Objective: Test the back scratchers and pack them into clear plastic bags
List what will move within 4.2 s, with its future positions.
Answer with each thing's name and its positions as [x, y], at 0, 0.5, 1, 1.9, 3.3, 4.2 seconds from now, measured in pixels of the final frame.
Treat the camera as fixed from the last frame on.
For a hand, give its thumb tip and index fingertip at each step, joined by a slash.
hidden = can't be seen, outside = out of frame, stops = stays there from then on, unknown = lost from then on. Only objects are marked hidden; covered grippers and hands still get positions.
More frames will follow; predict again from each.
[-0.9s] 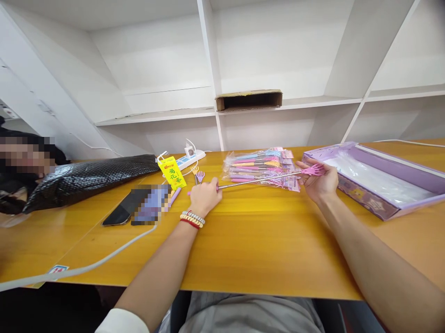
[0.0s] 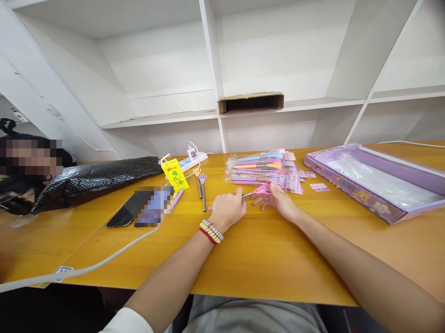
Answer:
pink telescopic back scratcher: [243, 196] [246, 191] [247, 195] [246, 196] [276, 175] [266, 174]
left hand: [243, 200]/[240, 197] [244, 194]/[242, 193] [248, 197]/[246, 195] [251, 201]/[252, 197] [198, 180]/[190, 190] [210, 176]/[204, 187]
right hand: [270, 183]/[258, 182] [267, 189]/[263, 186] [264, 191]/[263, 197] [259, 203]/[259, 197] [371, 157]/[388, 167] [334, 154]/[341, 163]

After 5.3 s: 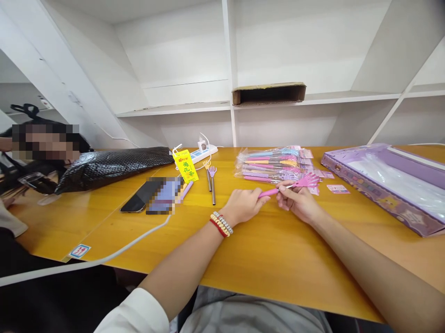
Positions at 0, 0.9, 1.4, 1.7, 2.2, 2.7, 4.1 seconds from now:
pink telescopic back scratcher: [278, 190] [282, 198] [279, 210] stops
purple-claw back scratcher with bare metal shaft: [213, 186] [213, 186] [213, 186] [214, 187] [231, 187] [250, 183] [273, 197]
left hand: [268, 199]/[259, 198] [209, 180]/[206, 182] [218, 186]/[208, 188] [219, 191]/[210, 189] [235, 192]/[227, 194] [251, 193]/[243, 198] [270, 208]/[261, 210]
right hand: [282, 187]/[279, 187] [276, 191]/[284, 199] [270, 205]/[280, 210] [269, 207]/[280, 211] [269, 207]/[280, 212] [267, 206]/[275, 211] [274, 190]/[278, 204]

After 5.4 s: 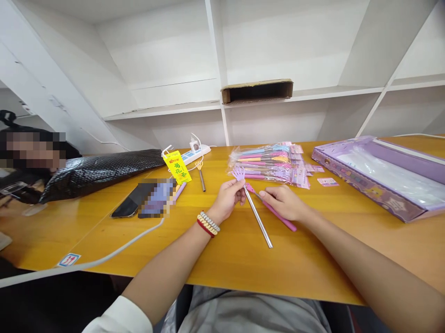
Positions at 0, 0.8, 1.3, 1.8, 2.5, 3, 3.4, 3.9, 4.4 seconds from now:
pink telescopic back scratcher: [271, 208] [270, 205] [271, 206] [271, 205] [267, 201] [269, 202] [268, 202] [270, 205] [268, 191]
purple-claw back scratcher with bare metal shaft: [253, 208] [243, 206] [243, 205] [231, 201] [253, 202] [252, 201] [251, 200] [219, 202] [216, 204]
left hand: [245, 181]/[245, 189] [240, 181]/[236, 191] [238, 180]/[234, 192] [231, 179]/[226, 189] [245, 185]/[243, 187] [238, 184]/[238, 184] [237, 179]/[235, 183] [225, 181]/[222, 185] [225, 196]/[223, 194]
right hand: [261, 195]/[272, 206] [265, 202]/[273, 205] [264, 203]/[273, 207] [266, 202]/[274, 206] [254, 209]/[261, 211] [255, 209]/[265, 213] [257, 203]/[266, 212] [264, 207]/[274, 207] [262, 190]/[268, 196]

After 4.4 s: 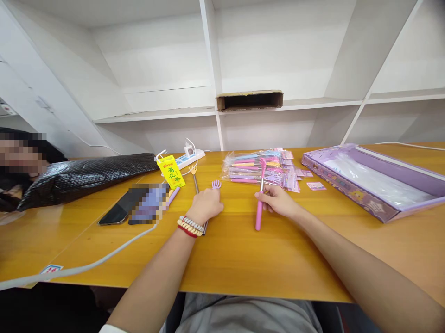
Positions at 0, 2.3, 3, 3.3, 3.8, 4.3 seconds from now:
pink telescopic back scratcher: [261, 195] [223, 173] [237, 185] [228, 183] [236, 187] [242, 190]
clear plastic bag: hidden [290, 186] [267, 222] [252, 221] stops
left hand: [219, 201]/[218, 198] [225, 181]/[223, 174] [248, 194]/[242, 195] [245, 192]/[237, 191] [248, 192]/[242, 194] [244, 191]/[242, 199]
right hand: [255, 194]/[261, 200] [285, 182]/[279, 159] [258, 217]/[251, 186] [255, 211]/[252, 187] [260, 213]/[252, 198] [262, 211]/[251, 194]

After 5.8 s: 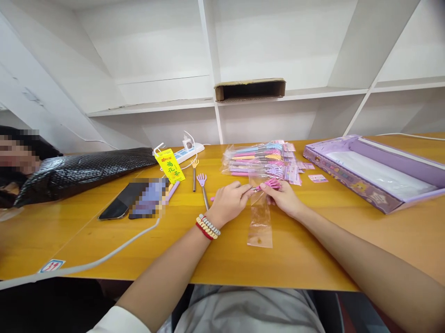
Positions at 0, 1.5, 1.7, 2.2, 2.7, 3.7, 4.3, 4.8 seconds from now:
pink telescopic back scratcher: [248, 191] [242, 195] [243, 192] [243, 194] [241, 189] [243, 177] [246, 187] [247, 189]
clear plastic bag: [259, 213] [260, 216] [260, 215] [259, 211] [260, 208] [275, 191] [260, 212] [261, 208]
left hand: [253, 193]/[254, 189] [254, 193]/[252, 193] [253, 193]/[253, 189] [253, 193]/[254, 190] [249, 190]/[241, 193] [222, 184]/[214, 188] [249, 190]/[238, 194] [248, 190]/[239, 199]
right hand: [263, 186]/[262, 193] [263, 187]/[255, 192] [263, 188]/[255, 190] [264, 186]/[258, 190] [266, 179]/[262, 189] [290, 165]/[287, 178] [272, 177]/[268, 188] [269, 178]/[264, 191]

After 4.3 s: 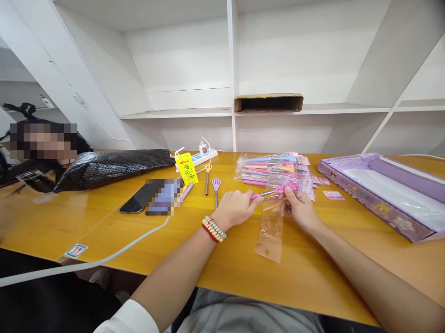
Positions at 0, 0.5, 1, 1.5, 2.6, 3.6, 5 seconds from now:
pink telescopic back scratcher: [259, 195] [259, 197] [260, 197] [260, 198] [258, 200] [257, 198] [237, 183]
clear plastic bag: [271, 222] [272, 218] [273, 219] [275, 220] [269, 224] [264, 223] [258, 200]
left hand: [262, 199]/[250, 201] [261, 199]/[250, 206] [261, 199]/[249, 207] [261, 199]/[251, 205] [271, 200]/[267, 206] [266, 197]/[260, 206] [246, 178]/[244, 185]
right hand: [285, 188]/[280, 199] [283, 189]/[276, 201] [282, 190]/[277, 201] [282, 190]/[276, 202] [275, 203]/[290, 172] [270, 206]/[269, 209] [268, 223]/[268, 213]

